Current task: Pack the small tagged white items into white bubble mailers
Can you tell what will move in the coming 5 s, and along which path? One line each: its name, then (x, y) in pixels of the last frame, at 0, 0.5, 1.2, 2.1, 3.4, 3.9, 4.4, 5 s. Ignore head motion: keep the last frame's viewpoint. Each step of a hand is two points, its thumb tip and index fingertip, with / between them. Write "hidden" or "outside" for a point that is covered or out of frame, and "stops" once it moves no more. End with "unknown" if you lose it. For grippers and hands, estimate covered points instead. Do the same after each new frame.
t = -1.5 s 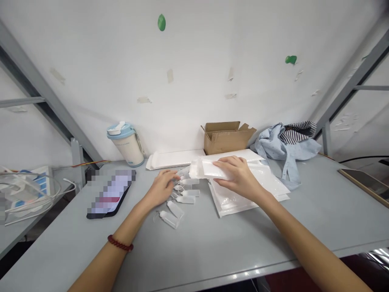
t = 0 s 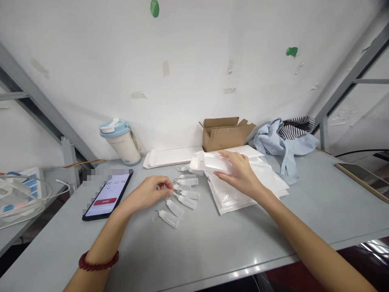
white bubble mailer: (226, 163) (225, 166) (220, 173) (219, 172) (218, 175) (219, 184) (216, 179) (223, 181)
small white tagged item: (187, 202) (186, 201) (179, 181) (186, 180) hidden hidden hidden hidden
small white tagged item: (191, 195) (191, 195) (191, 195) (191, 195) (187, 181) hidden hidden hidden
left hand: (173, 190)/(173, 194) (176, 194)/(177, 198) (170, 175)/(169, 176) (180, 177)/(181, 176) (182, 183)/(184, 188) (187, 198)/(184, 212) (187, 180)/(186, 185) (180, 173)/(185, 187)
right hand: (217, 170)/(218, 155) (215, 174)/(214, 158) (214, 181)/(209, 164) (212, 180)/(210, 166) (213, 184)/(206, 171) (210, 193)/(200, 180) (209, 185)/(203, 171) (216, 186)/(195, 177)

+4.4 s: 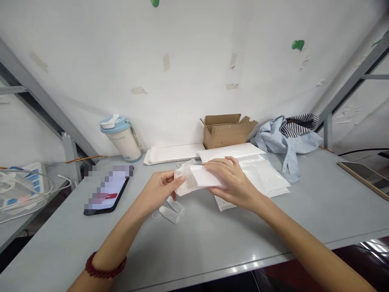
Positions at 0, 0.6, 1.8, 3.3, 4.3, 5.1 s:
white bubble mailer: (216, 176) (224, 178) (232, 179) (250, 167) (250, 172) (257, 172)
left hand: (187, 176)/(186, 182) (180, 170)/(184, 184) (187, 185)/(198, 182) (208, 190)/(204, 197) (197, 179)/(200, 176) (171, 157)/(171, 159)
right hand: (209, 182)/(203, 168) (216, 183)/(195, 174) (211, 195)/(199, 193) (214, 174)/(222, 174) (214, 173)/(221, 177) (218, 168)/(224, 175)

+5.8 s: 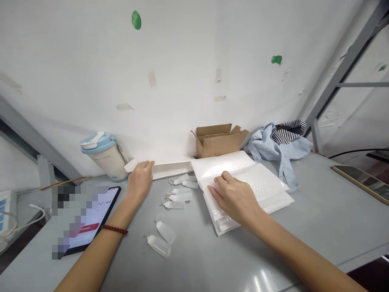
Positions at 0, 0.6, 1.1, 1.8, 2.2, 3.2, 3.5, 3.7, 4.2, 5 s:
white bubble mailer: (161, 163) (182, 180) (206, 184) (214, 196) (211, 205) (216, 187) (219, 185) (219, 184) stops
small white tagged item: (159, 246) (159, 246) (159, 246) (159, 246) (159, 246) (159, 246) (159, 246) (159, 246) (159, 246) (144, 193)
small white tagged item: (165, 232) (165, 232) (165, 232) (165, 232) (165, 230) (165, 226) (145, 181) (160, 184) hidden hidden
left hand: (148, 169)/(154, 163) (170, 194)/(182, 184) (171, 187)/(173, 178) (185, 198)/(180, 211) (185, 203)/(179, 208) (164, 232)/(174, 220) (139, 186)/(128, 176) (159, 186)/(144, 184) (159, 187)/(170, 191) (151, 194)/(149, 187)
right hand: (212, 185)/(219, 190) (209, 190)/(201, 180) (215, 191)/(200, 173) (199, 211)/(193, 184) (201, 222)/(188, 191) (206, 198)/(202, 176) (206, 195)/(202, 173) (206, 194)/(203, 174) (207, 194)/(204, 175) (207, 191)/(206, 173)

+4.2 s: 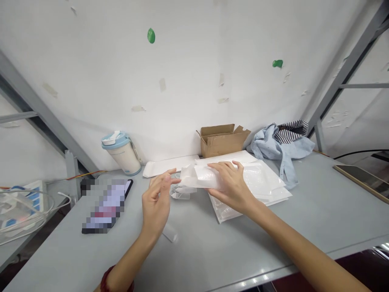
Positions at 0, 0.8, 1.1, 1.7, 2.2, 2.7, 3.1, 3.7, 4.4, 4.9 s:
white bubble mailer: (220, 175) (221, 173) (220, 176) (218, 183) (220, 182) (221, 173) (224, 171) (223, 173) (219, 188) (215, 191)
small white tagged item: (170, 234) (158, 180) (175, 176) hidden hidden hidden hidden hidden hidden hidden
small white tagged item: hidden hidden hidden hidden hidden (184, 189) (185, 187) (176, 177) hidden hidden
left hand: (169, 176)/(178, 181) (163, 180)/(161, 175) (176, 180)/(171, 173) (181, 184)/(183, 171) (184, 190)/(190, 187) (172, 183)/(174, 184) (177, 193)/(178, 195) (168, 178)/(168, 182) (186, 195)/(182, 195) (190, 201)/(186, 203)
right hand: (210, 185)/(207, 168) (210, 183)/(209, 167) (210, 184)/(208, 170) (207, 192)/(202, 174) (206, 192)/(202, 175) (210, 184)/(208, 169) (211, 180)/(212, 165) (210, 184)/(208, 168) (203, 202)/(197, 183) (202, 205)/(195, 187)

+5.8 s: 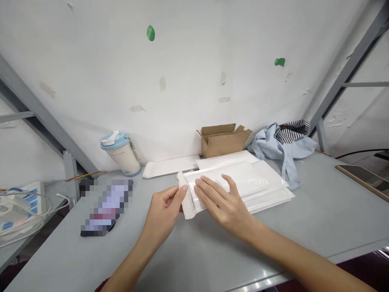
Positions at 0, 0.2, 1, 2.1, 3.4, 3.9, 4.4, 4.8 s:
white bubble mailer: (225, 186) (227, 185) (226, 187) (229, 180) (223, 179) (226, 177) (222, 157) (226, 161)
left hand: (187, 186)/(192, 197) (183, 185)/(193, 194) (188, 198)/(201, 198) (193, 204)/(208, 192) (190, 197)/(200, 194) (188, 193)/(198, 188) (195, 174)/(195, 183) (210, 165)/(207, 172)
right hand: (206, 197)/(195, 191) (213, 195)/(199, 192) (212, 193)/(201, 194) (217, 193)/(203, 188) (214, 197)/(204, 198) (213, 191)/(208, 192) (237, 152)/(264, 132) (225, 164)/(240, 144)

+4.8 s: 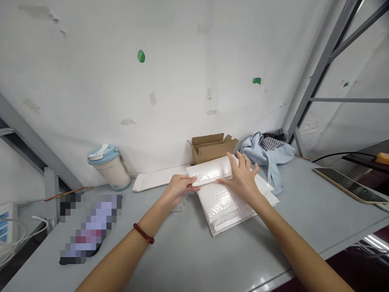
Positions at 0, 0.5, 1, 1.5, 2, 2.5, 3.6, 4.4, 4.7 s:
white bubble mailer: (214, 170) (218, 168) stops
white bubble mailer: (162, 178) (162, 178) (165, 176) (164, 174) (144, 179) (183, 184) (202, 206) (197, 199) (194, 200)
left hand: (200, 175)/(198, 182) (199, 172)/(196, 184) (166, 182)/(167, 177) (160, 181)/(165, 181) (142, 185)/(148, 175) (181, 200)/(190, 190) (191, 208)/(181, 218) (174, 203)/(169, 210) (176, 201)/(173, 208)
right hand: (215, 173)/(227, 153) (223, 173)/(225, 165) (218, 172)/(218, 168) (216, 174)/(215, 170) (213, 176)/(212, 171) (215, 186)/(198, 172) (200, 221)/(184, 193) (206, 209)/(198, 188) (206, 207)/(197, 193)

